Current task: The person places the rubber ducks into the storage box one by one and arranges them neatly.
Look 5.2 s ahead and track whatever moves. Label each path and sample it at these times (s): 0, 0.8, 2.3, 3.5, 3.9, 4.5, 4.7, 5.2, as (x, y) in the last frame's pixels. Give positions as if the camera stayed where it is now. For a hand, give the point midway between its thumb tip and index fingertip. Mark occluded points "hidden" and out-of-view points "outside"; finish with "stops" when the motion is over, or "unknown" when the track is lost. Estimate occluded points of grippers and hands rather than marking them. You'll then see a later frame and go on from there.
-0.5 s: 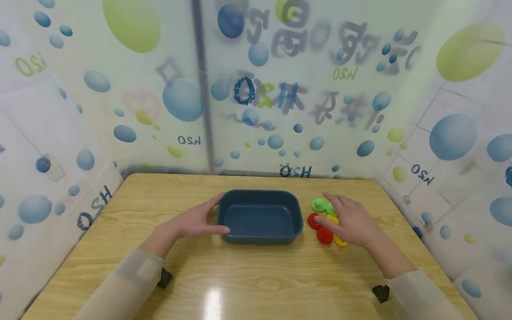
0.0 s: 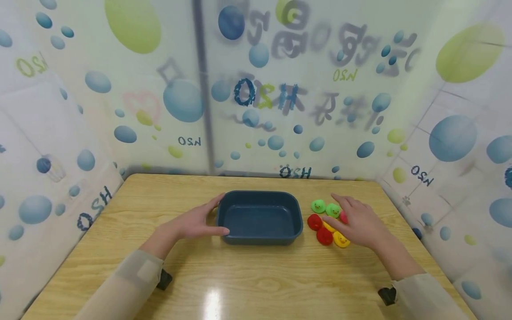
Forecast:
pink rubber duck: (363, 221) (363, 221) (361, 223) (320, 208) (295, 206) (263, 207) (256, 208) (242, 208)
right hand: (324, 207) (338, 207) (358, 224) (318, 209) (293, 206) (260, 208) (253, 208) (238, 207)

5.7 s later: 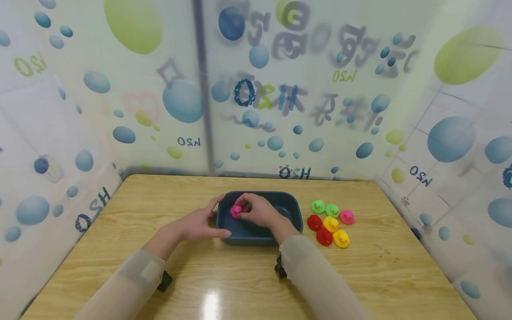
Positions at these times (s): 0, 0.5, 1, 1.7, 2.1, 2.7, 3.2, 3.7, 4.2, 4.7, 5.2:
right hand: (232, 212) (233, 211) (233, 211) (234, 209) (250, 207) (304, 208) (344, 217) (350, 218) (344, 218) (345, 219) (344, 215)

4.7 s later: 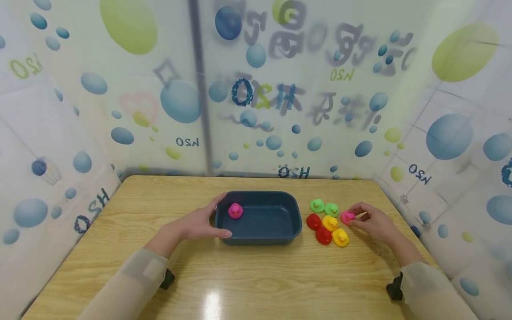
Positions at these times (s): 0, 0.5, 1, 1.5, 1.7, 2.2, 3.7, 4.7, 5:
pink rubber duck: (347, 217) (347, 214) (321, 208) (290, 206) (279, 205) (258, 205) (249, 210) stops
right hand: (344, 218) (343, 214) (318, 209) (287, 207) (275, 206) (253, 206) (245, 211) (269, 202) (292, 206)

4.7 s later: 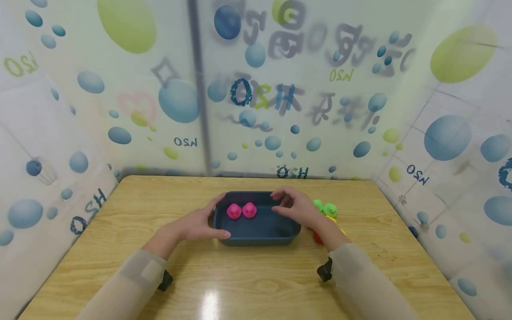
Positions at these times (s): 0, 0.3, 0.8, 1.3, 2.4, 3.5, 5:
yellow rubber duck: (343, 233) (343, 233) (343, 233) (343, 233) (342, 241) (317, 219) (266, 209)
right hand: (268, 203) (292, 206) (325, 221) (338, 239) (341, 244) (314, 219) (262, 209)

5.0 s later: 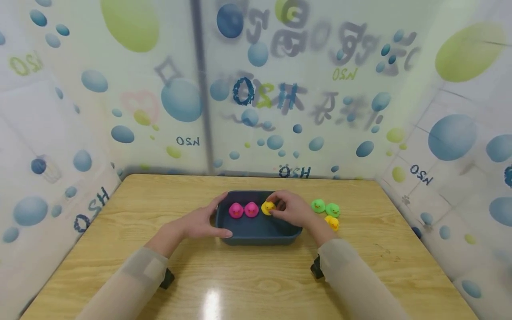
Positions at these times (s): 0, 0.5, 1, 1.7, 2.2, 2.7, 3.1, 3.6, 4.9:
right hand: (264, 208) (264, 210) (265, 211) (264, 211) (263, 209) (274, 203) (306, 210) (332, 221) (330, 228)

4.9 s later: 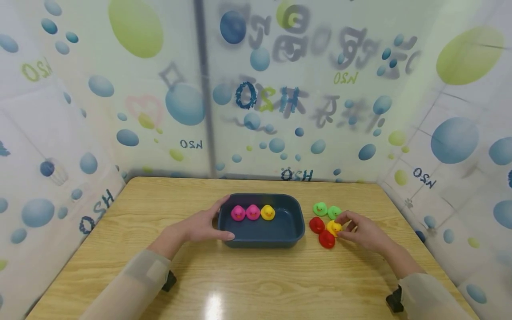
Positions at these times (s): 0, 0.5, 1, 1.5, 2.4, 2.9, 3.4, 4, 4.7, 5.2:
yellow rubber duck: (334, 228) (336, 220) (314, 207) (292, 205) (282, 212) stops
right hand: (332, 231) (334, 220) (312, 209) (289, 205) (278, 212) (278, 213) (278, 213) (278, 213) (282, 207) (303, 208)

